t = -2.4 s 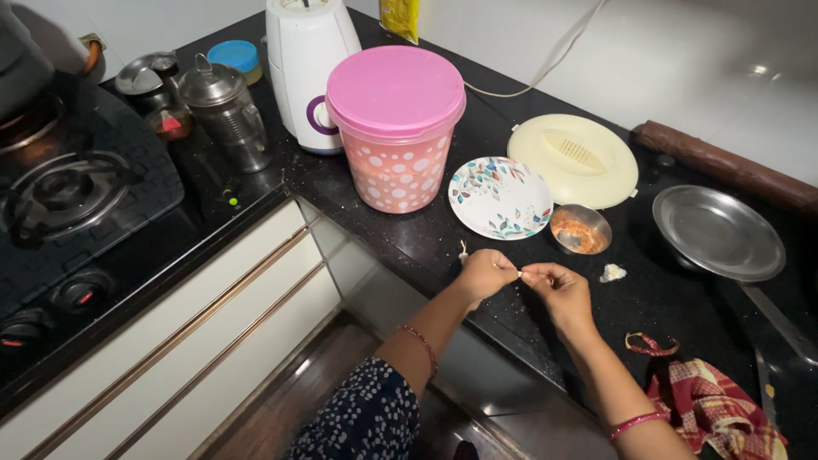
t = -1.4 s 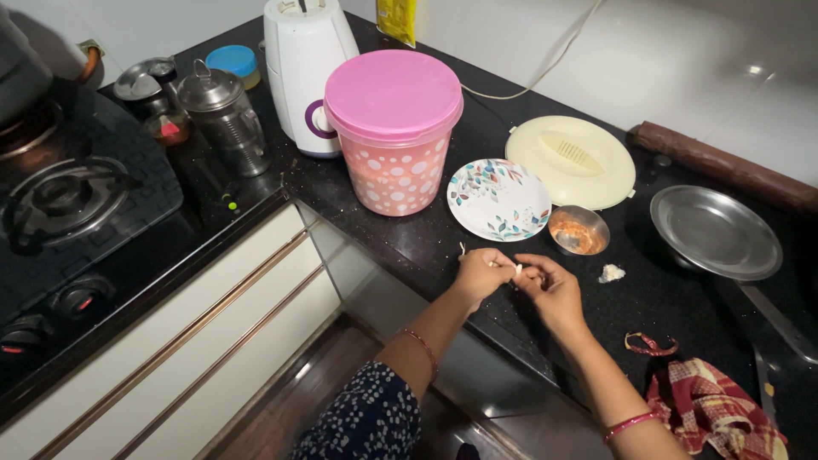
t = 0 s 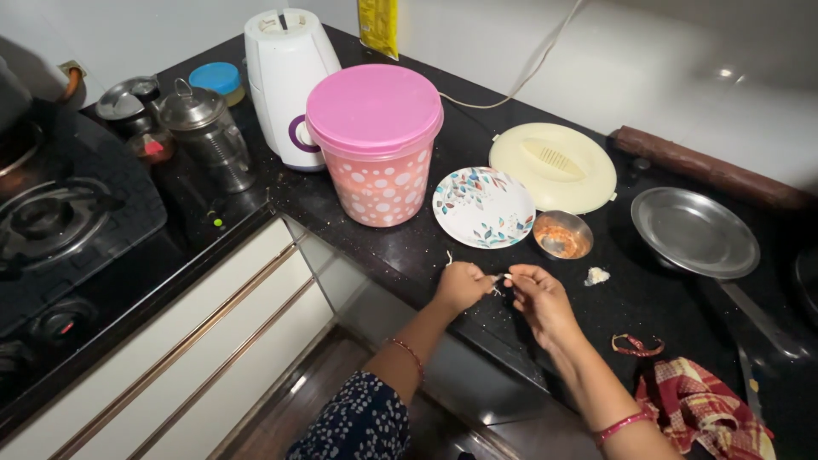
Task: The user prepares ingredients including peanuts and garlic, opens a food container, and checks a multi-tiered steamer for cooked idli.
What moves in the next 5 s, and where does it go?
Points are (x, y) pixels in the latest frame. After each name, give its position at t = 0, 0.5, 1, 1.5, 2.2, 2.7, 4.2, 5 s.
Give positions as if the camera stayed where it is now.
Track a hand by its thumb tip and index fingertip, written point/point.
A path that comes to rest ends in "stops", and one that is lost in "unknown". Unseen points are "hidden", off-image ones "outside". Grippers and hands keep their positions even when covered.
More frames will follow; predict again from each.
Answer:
small garlic clove: (507, 276) (504, 274) (505, 274) (505, 276) (507, 275) (571, 276) (505, 271) (544, 279)
left hand: (493, 281)/(488, 287) (502, 274)/(505, 275) (504, 276)/(503, 278) (511, 275)/(501, 277) (486, 279)/(483, 288) (495, 275)/(503, 264) (503, 267)/(497, 270) (480, 262)/(480, 271)
right hand: (516, 275)/(512, 271) (512, 272)/(508, 271) (511, 273)/(508, 273) (509, 273)/(506, 273) (518, 271)/(513, 268) (562, 281)/(560, 264) (510, 268)/(506, 268) (535, 275)/(532, 271)

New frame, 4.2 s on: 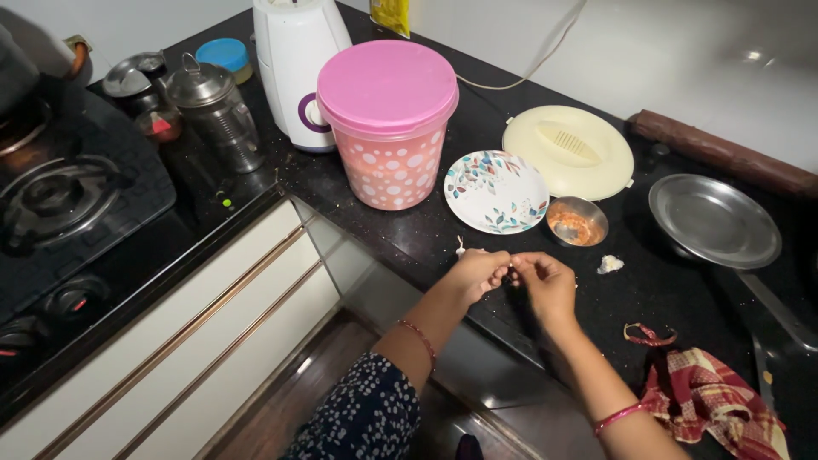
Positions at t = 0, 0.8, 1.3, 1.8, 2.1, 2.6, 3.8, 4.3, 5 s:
small garlic clove: (511, 263) (550, 272) (578, 277) (578, 277) (578, 277) hidden hidden hidden hidden
small garlic clove: hidden hidden hidden (485, 230) (480, 245) hidden (512, 249) (517, 256) (505, 250)
left hand: (509, 259)/(503, 262) (486, 253)/(485, 262) (485, 255)/(486, 261) (482, 235)/(480, 237) (477, 233)/(474, 233) (502, 223)/(499, 227) (512, 249)/(508, 250) (490, 253)/(481, 239) (504, 250)/(505, 250)
right hand: (516, 260)/(512, 260) (541, 268)/(539, 264) (496, 260)/(491, 255) (493, 264)/(491, 250) (485, 266)/(486, 265) (543, 246)/(542, 241) (517, 244)/(521, 247) (522, 253)/(512, 251) (510, 255)/(510, 248)

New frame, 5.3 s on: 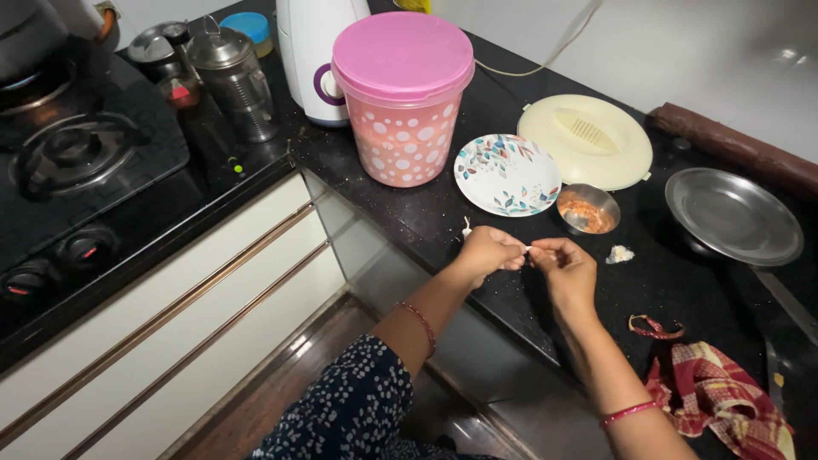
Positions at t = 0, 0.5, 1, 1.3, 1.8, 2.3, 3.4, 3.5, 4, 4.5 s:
small garlic clove: (528, 249) (525, 248) (528, 253) (529, 252) (512, 260) (523, 258) (536, 254) (534, 254) (558, 241) (550, 263)
left hand: (522, 247)/(524, 249) (522, 247)/(524, 246) (524, 250)/(527, 251) (526, 249)/(527, 250) (516, 251)/(515, 258) (520, 258)/(521, 258) (529, 252)/(532, 253) (530, 251)/(532, 251) (509, 249)/(499, 256) (488, 252)/(510, 224)
right hand: (534, 250)/(536, 245) (531, 252)/(531, 248) (532, 255)/(532, 251) (534, 255)/(533, 251) (537, 252)/(537, 248) (535, 262)/(531, 253) (542, 255)/(540, 249) (541, 253)/(540, 248) (563, 247)/(565, 239) (571, 261)/(569, 251)

